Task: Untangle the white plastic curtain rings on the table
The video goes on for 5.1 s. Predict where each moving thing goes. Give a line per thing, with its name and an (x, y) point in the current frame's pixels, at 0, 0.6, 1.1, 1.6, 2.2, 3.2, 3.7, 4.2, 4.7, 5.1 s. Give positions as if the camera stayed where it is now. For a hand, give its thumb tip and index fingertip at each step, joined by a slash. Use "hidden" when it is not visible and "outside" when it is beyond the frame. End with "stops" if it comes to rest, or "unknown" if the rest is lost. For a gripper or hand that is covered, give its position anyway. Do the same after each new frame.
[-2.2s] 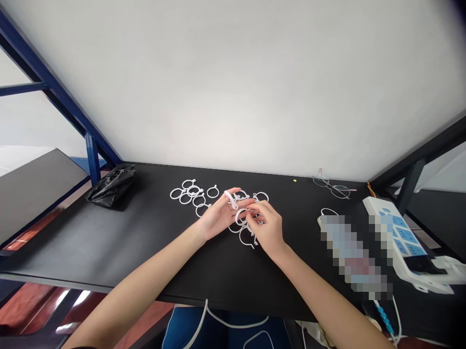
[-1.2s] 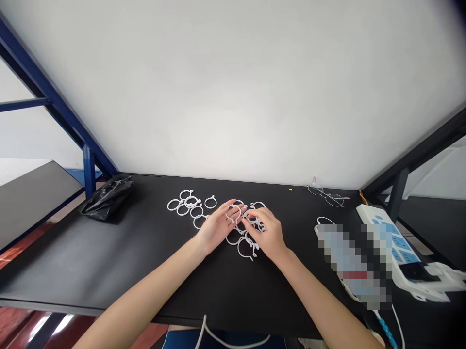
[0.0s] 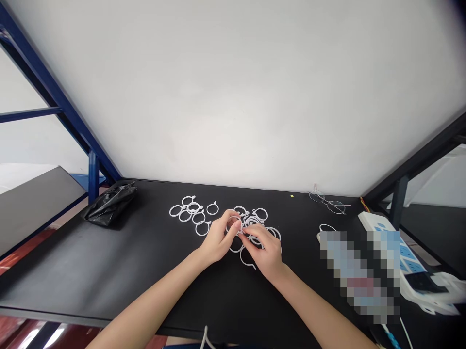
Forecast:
white plastic curtain ring: (234, 226) (234, 226) (235, 227) (234, 228) (234, 228) (234, 229) (234, 229) (226, 221) (204, 202) (198, 205)
left hand: (240, 222)/(241, 221) (239, 220)/(238, 226) (241, 225)/(243, 223) (241, 226)/(240, 224) (241, 225)/(240, 226) (241, 224)/(239, 229) (241, 224)/(239, 228) (233, 216)/(233, 219) (211, 200)/(209, 199) (206, 203)/(204, 202)
right hand: (244, 235)/(241, 232) (245, 235)/(242, 231) (246, 236)/(243, 235) (244, 237)/(242, 235) (244, 237)/(243, 239) (244, 238)/(246, 249) (243, 238)/(243, 247) (248, 235)/(244, 242) stops

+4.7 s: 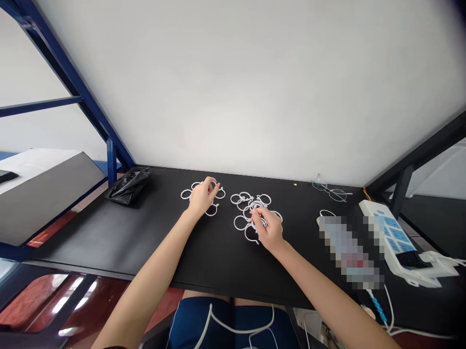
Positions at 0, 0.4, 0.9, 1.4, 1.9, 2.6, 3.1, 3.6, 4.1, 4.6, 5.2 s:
white plastic curtain ring: (213, 186) (207, 190) (209, 192) (210, 199) stops
white plastic curtain ring: (237, 199) (237, 199) (237, 199) (237, 199) (237, 199) (240, 197) (237, 205) (236, 206) (237, 213) (235, 213) (232, 217)
white plastic curtain ring: hidden hidden hidden hidden (245, 203) (242, 201) (239, 206) (240, 207) (242, 213) (242, 213) (239, 218)
left hand: (219, 185)/(217, 185) (214, 188)/(212, 187) (215, 188)/(214, 188) (234, 204)/(238, 202) (235, 205)/(237, 207) (238, 201)/(238, 206) (236, 199)/(234, 207) (239, 202)/(233, 211) (247, 200)/(242, 215) (248, 203)/(250, 211) (241, 211)/(247, 218)
right hand: (255, 213)/(252, 219) (254, 213)/(251, 220) (261, 211)/(253, 212) (269, 220)/(269, 227) (291, 210)/(292, 216) (290, 210)/(289, 216) (277, 219)/(277, 229) (269, 216)/(261, 224) (248, 223)/(253, 211) (252, 219)/(251, 221) (249, 225)/(248, 227)

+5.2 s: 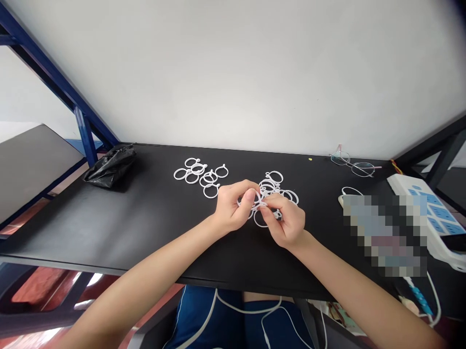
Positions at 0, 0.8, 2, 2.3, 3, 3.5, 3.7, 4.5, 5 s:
white plastic curtain ring: (249, 199) (247, 199) (247, 193) (247, 194) (243, 195) (242, 196) (241, 198) (240, 197) (216, 169)
white plastic curtain ring: (249, 199) (247, 199) (248, 195) (248, 195) (244, 195) (243, 195) (243, 196) (241, 196) (217, 168)
left hand: (254, 190)/(260, 199) (252, 185)/(254, 200) (259, 182)/(263, 188) (258, 180)/(261, 193) (243, 177)/(252, 192) (237, 181)/(248, 193) (236, 181)/(248, 193) (235, 179)/(247, 195) (219, 153)/(222, 170)
right hand: (263, 207)/(262, 211) (263, 208)/(259, 213) (260, 205)/(258, 216) (260, 204)/(259, 214) (255, 204)/(256, 215) (252, 207)/(256, 221) (252, 208)/(253, 220) (250, 207)/(247, 217) (258, 200)/(257, 190)

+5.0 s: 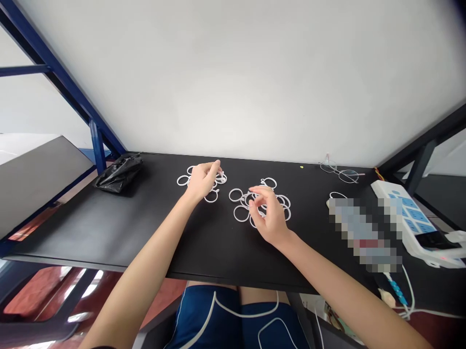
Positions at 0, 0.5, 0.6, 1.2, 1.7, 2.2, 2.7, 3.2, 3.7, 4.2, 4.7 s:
white plastic curtain ring: (216, 174) (186, 190) stops
white plastic curtain ring: (217, 174) (208, 173) (207, 172) (197, 171) (242, 182) (241, 193) (242, 193) (241, 197) (243, 199) (241, 197) (239, 200)
left hand: (219, 161)/(221, 176) (195, 184)/(192, 188) (195, 185)/(192, 189) (204, 165)/(201, 173) (244, 181)/(247, 174) (251, 182)/(253, 195) (250, 182)/(251, 188) (259, 200)/(251, 191) (257, 211)/(252, 196) (262, 206)/(251, 195) (246, 189)/(246, 203)
right hand: (252, 202)/(251, 193) (230, 219)/(231, 203) (230, 219)/(231, 205) (231, 220)/(231, 210) (236, 213)/(234, 195) (241, 227)/(234, 213) (250, 205)/(252, 204) (253, 205)/(250, 208) (252, 210)/(250, 211) (254, 208)/(247, 205) (246, 212)/(254, 221)

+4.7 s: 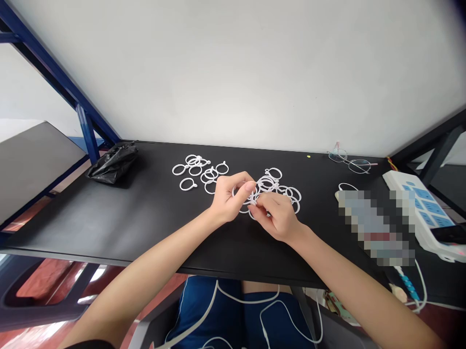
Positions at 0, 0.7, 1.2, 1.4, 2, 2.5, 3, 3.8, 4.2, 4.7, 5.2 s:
white plastic curtain ring: (244, 193) (248, 192) (249, 192) (249, 192) (246, 193) (247, 191) (249, 190) (203, 170) (207, 176) stops
left hand: (253, 181)/(252, 196) (246, 175)/(251, 197) (244, 173)/(252, 196) (244, 174)/(252, 198) (241, 175)/(253, 198) (252, 184)/(256, 196) (246, 183)/(257, 189) (193, 171)/(204, 167) (241, 196)/(248, 196) (248, 191)/(248, 195) (254, 183)/(259, 180)
right hand: (251, 206)/(260, 216) (249, 206)/(254, 217) (250, 206)/(254, 217) (249, 207)/(254, 218) (249, 209)/(254, 217) (264, 208)/(269, 215) (259, 205)/(264, 215) (266, 193)/(265, 206) (277, 187)/(267, 189) (283, 187)/(272, 185) (273, 190)/(266, 174)

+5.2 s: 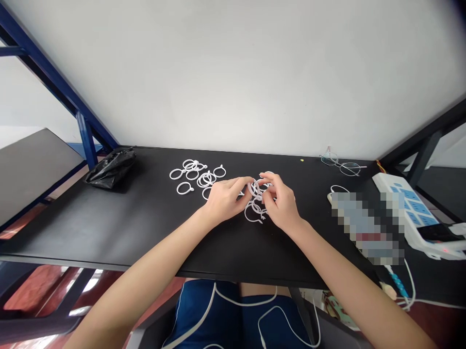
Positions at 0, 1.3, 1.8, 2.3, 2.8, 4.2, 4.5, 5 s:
left hand: (248, 186)/(253, 183) (252, 208)/(252, 175) (260, 198)/(257, 169) (257, 192)/(250, 182) (258, 196)/(248, 179) (252, 194)/(247, 187) stops
right hand: (267, 192)/(260, 177) (256, 196)/(257, 204) (256, 195)/(248, 192) (255, 197)/(244, 186) (259, 192)/(254, 187) (257, 196)/(257, 193) stops

